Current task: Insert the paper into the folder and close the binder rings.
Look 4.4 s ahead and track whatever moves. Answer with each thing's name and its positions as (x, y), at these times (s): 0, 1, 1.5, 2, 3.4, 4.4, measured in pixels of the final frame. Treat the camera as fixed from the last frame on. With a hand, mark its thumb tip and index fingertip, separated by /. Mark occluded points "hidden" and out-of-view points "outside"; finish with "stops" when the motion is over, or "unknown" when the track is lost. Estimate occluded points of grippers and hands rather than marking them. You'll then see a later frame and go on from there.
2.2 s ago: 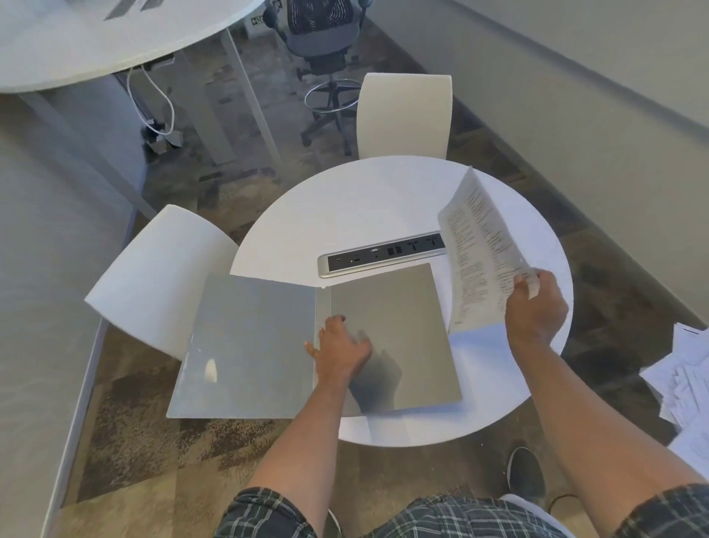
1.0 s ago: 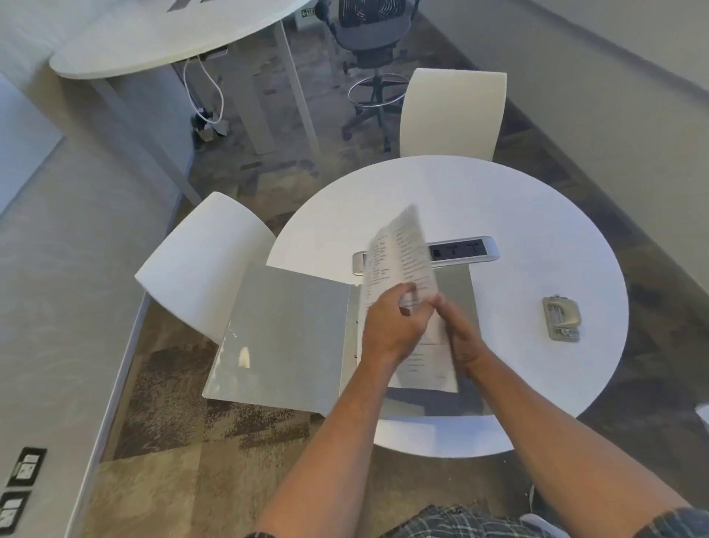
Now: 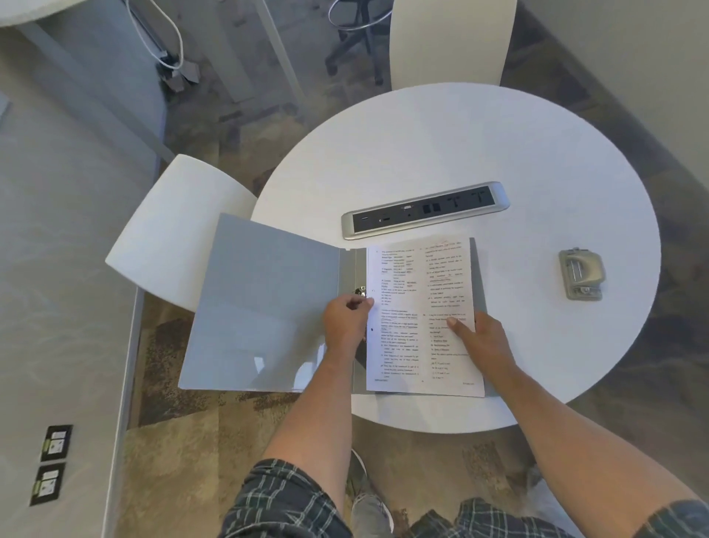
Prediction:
printed paper sheets: (422, 317) (409, 319) (408, 319) (410, 318) (422, 317) (419, 320)
left hand: (370, 300)/(367, 305) (362, 292)/(362, 298) (361, 297)/(363, 298) (365, 292)/(363, 295) (366, 304)/(372, 300) (365, 325)/(360, 331)
right hand: (450, 317)/(451, 314) (443, 329)/(448, 337) (450, 326)/(454, 339) (448, 329)/(448, 328) (466, 326)/(472, 318) (462, 327)/(469, 313)

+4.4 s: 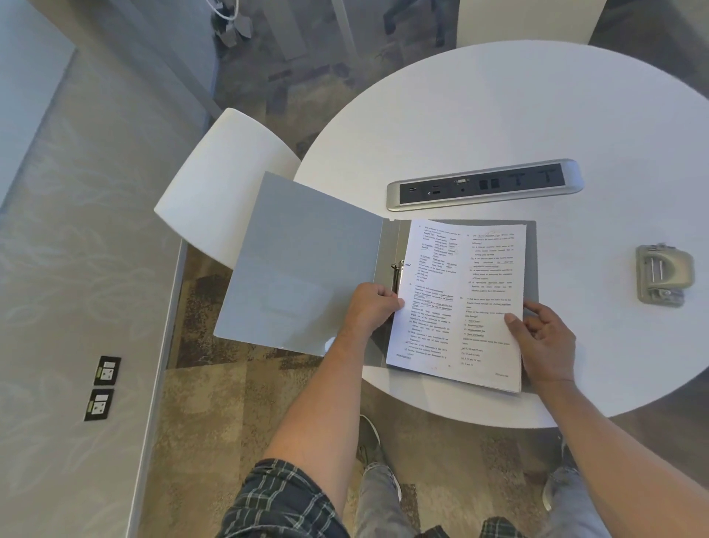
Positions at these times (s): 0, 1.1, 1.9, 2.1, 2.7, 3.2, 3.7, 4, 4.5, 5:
printed paper sheets: (461, 304) (462, 303) (442, 299) (438, 299) (448, 301) stops
left hand: (401, 302)/(395, 307) (404, 313)/(396, 311) (400, 311)/(394, 300) (398, 308)/(391, 301) (390, 306)/(388, 301) (383, 314)/(381, 298) (382, 312)/(379, 299) (384, 308)/(377, 295) (385, 310)/(382, 300) (407, 323)/(406, 320)
right hand: (509, 317)/(519, 303) (510, 318)/(529, 298) (396, 331)/(401, 291) (394, 324)/(409, 282) (409, 326)/(406, 293) (398, 336)/(405, 294) (395, 339)/(404, 294) (394, 339)/(402, 294) (393, 342)/(401, 294) (436, 342)/(428, 305)

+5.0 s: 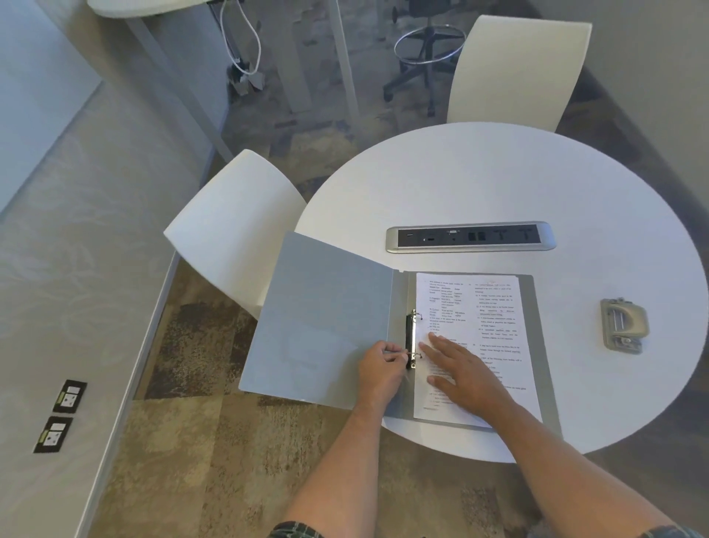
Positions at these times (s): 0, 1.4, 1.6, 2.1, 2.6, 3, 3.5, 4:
printed paper sheets: (473, 346) (500, 391) (501, 407) (500, 399) (496, 390) (505, 381) (462, 383) (449, 387)
left hand: (403, 355)/(402, 352) (436, 365)/(424, 355) (472, 343)/(473, 355) (471, 340)/(478, 341) (475, 342)/(473, 343) (427, 337)/(435, 344) (329, 338)/(342, 336) (338, 375)/(322, 355)
right hand: (429, 374)/(422, 339) (515, 359)/(527, 364) (488, 359)/(493, 358) (471, 367)/(477, 336) (469, 366)/(477, 334) (510, 354)/(507, 358) (535, 367)/(534, 378) (521, 364)/(524, 375)

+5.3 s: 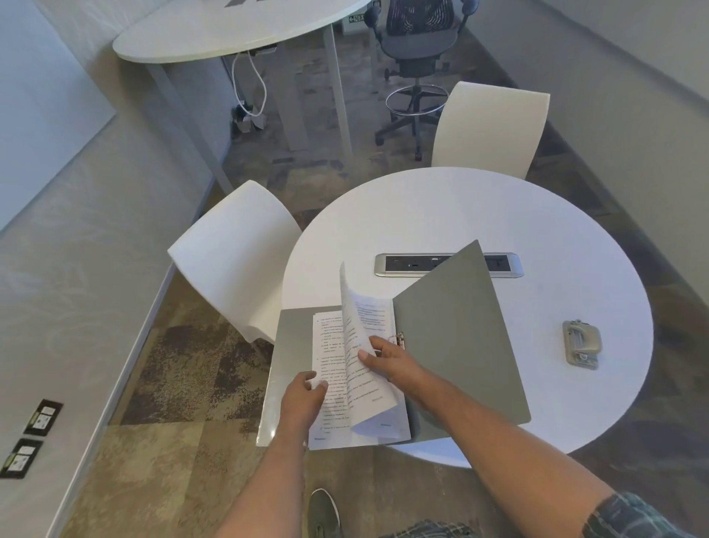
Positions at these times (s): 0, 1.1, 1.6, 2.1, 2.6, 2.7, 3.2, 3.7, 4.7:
printed paper sheets: (360, 366) (361, 374) (369, 369) (397, 355) (436, 352) (445, 353) (465, 365) stops
left hand: (325, 382)/(314, 376) (326, 381)/(317, 375) (340, 367)/(339, 370) (404, 337)/(407, 346) (409, 351)/(409, 345) (398, 349)/(391, 342) (396, 376)/(389, 367) (410, 379)/(408, 375) (410, 380)/(414, 376)
right hand: (356, 352)/(351, 350) (402, 409)/(389, 384) (387, 411)/(388, 377) (405, 335)/(395, 340) (447, 360)/(444, 350) (461, 357)/(459, 346) (508, 374)/(508, 366) (441, 405)/(431, 380) (446, 411)/(433, 379)

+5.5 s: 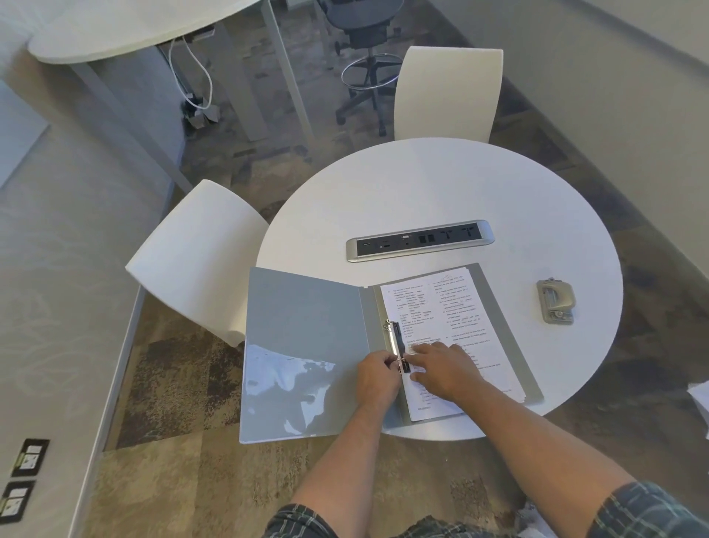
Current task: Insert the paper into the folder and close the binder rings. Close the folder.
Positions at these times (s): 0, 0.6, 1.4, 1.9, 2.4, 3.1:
grey ring binder folder: (382, 352) (381, 351) (380, 344) (380, 346) (385, 349) (453, 334)
left hand: (394, 363)/(400, 364) (390, 363)/(399, 361) (392, 363)/(399, 364) (329, 312)/(309, 271) (309, 235)/(284, 253) (416, 382)/(415, 332)
right hand: (412, 372)/(405, 352) (405, 361)/(411, 353) (422, 359)/(411, 342) (407, 361)/(414, 341) (417, 365)/(411, 335) (491, 334)/(508, 304)

